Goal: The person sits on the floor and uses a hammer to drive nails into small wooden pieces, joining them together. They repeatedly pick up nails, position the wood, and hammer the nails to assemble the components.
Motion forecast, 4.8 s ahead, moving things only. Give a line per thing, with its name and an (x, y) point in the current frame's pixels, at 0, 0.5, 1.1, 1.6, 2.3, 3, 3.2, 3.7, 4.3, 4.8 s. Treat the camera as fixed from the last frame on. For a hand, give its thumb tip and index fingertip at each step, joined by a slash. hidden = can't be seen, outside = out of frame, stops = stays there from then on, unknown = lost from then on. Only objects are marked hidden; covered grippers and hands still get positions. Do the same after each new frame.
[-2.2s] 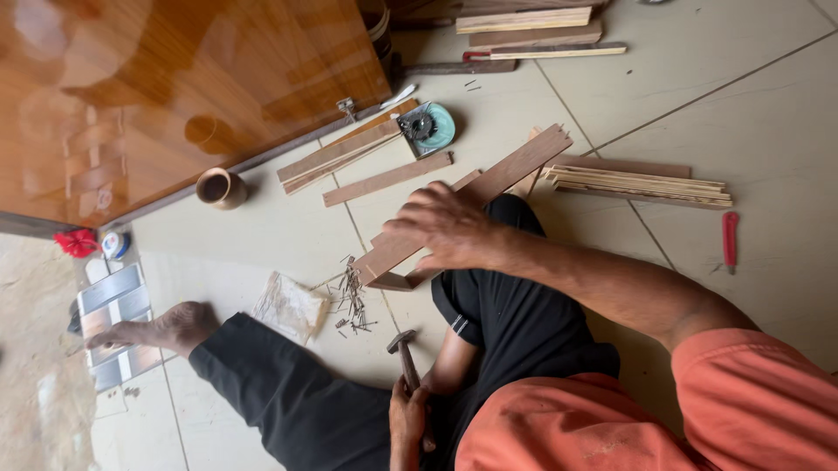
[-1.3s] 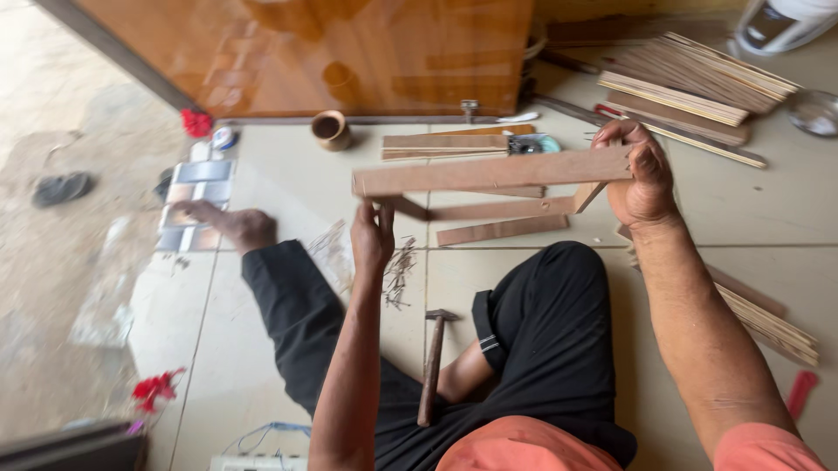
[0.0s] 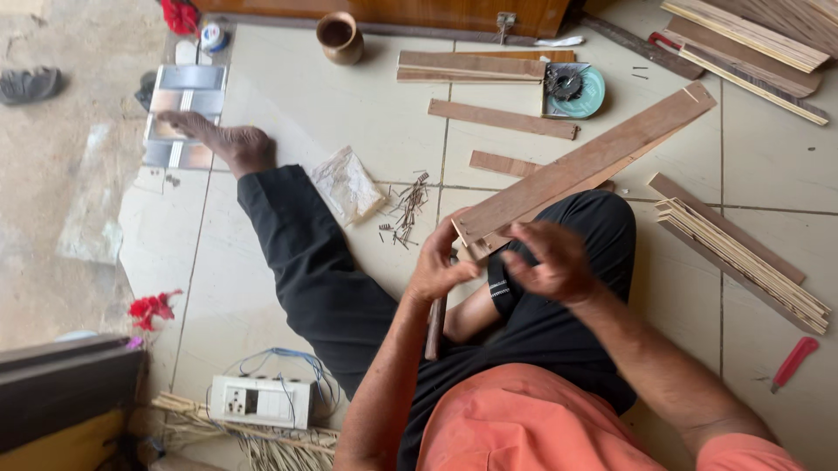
nailed plywood strip frame: (583, 169) (605, 176) (600, 174) (589, 179) stops
left hand: (478, 274)/(472, 211) (494, 244)/(477, 199) (503, 221)/(486, 180) (506, 221)/(492, 179) (510, 217)/(497, 175) stops
right hand: (501, 252)/(516, 223) (583, 207)/(553, 166) (491, 225)/(474, 164) (511, 219)/(499, 174) (515, 214)/(504, 173) (511, 217)/(499, 176) (512, 217)/(503, 174) (514, 217)/(504, 175) (509, 215)/(499, 172) (509, 214)/(503, 168)

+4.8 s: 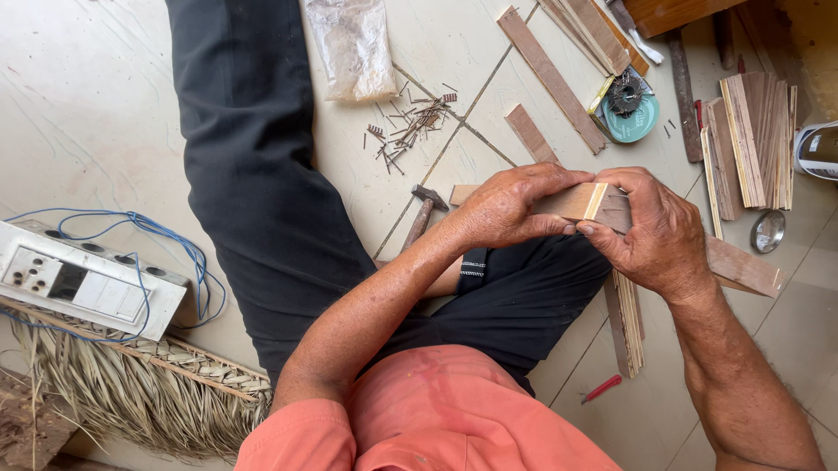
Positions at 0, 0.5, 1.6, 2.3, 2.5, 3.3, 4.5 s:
wooden-handled hammer: (418, 226) (418, 226) (418, 226) (418, 226) (418, 226) (398, 244) (561, 291)
left hand: (572, 236)/(589, 176) (575, 238)/(591, 177) (572, 234)/(588, 174) (563, 222)/(585, 183) (561, 223)/(584, 183) (398, 265)/(382, 220) (599, 442)/(558, 365)
right hand: (573, 226)/(607, 178) (581, 230)/(612, 183) (578, 225)/(603, 179) (566, 226)/(592, 177) (563, 225)/(590, 176) (536, 215)/(563, 169) (511, 205)/(538, 157)

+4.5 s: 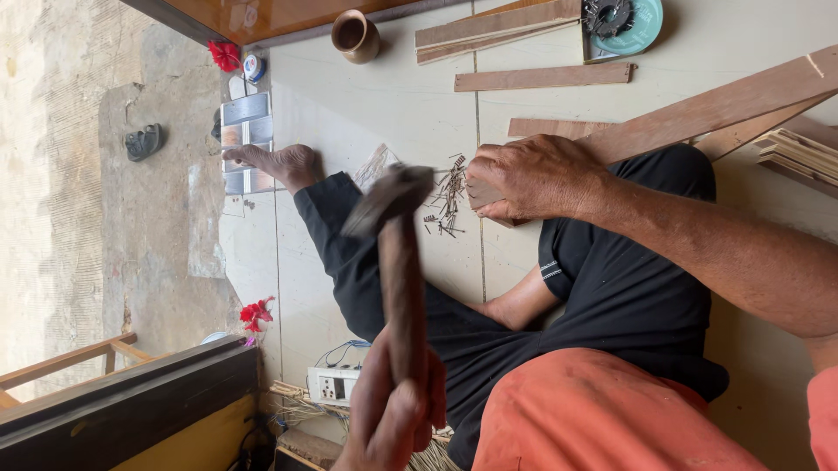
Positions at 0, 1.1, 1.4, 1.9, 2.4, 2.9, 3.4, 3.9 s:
wooden-handled hammer: (402, 288) (427, 266) (347, 381) (419, 257) (424, 260) (406, 245) (450, 218) (453, 131)
nailed plywood strip frame: (668, 128) (670, 126) (669, 126) (672, 125) (672, 125) (672, 122) (627, 139) (610, 147)
left hand: (413, 372)/(432, 333) (434, 315)/(448, 302) (401, 338)/(418, 322) (420, 326)/(440, 289) (428, 309)/(446, 302) (409, 314)/(419, 267) (480, 274)/(479, 240) (518, 167)/(518, 134)
right hand: (481, 219)/(479, 173) (484, 221)/(482, 179) (483, 222)/(477, 174) (484, 218)/(483, 172) (482, 219)/(482, 172) (490, 214)/(488, 167) (540, 201)/(525, 156) (547, 201)/(528, 157)

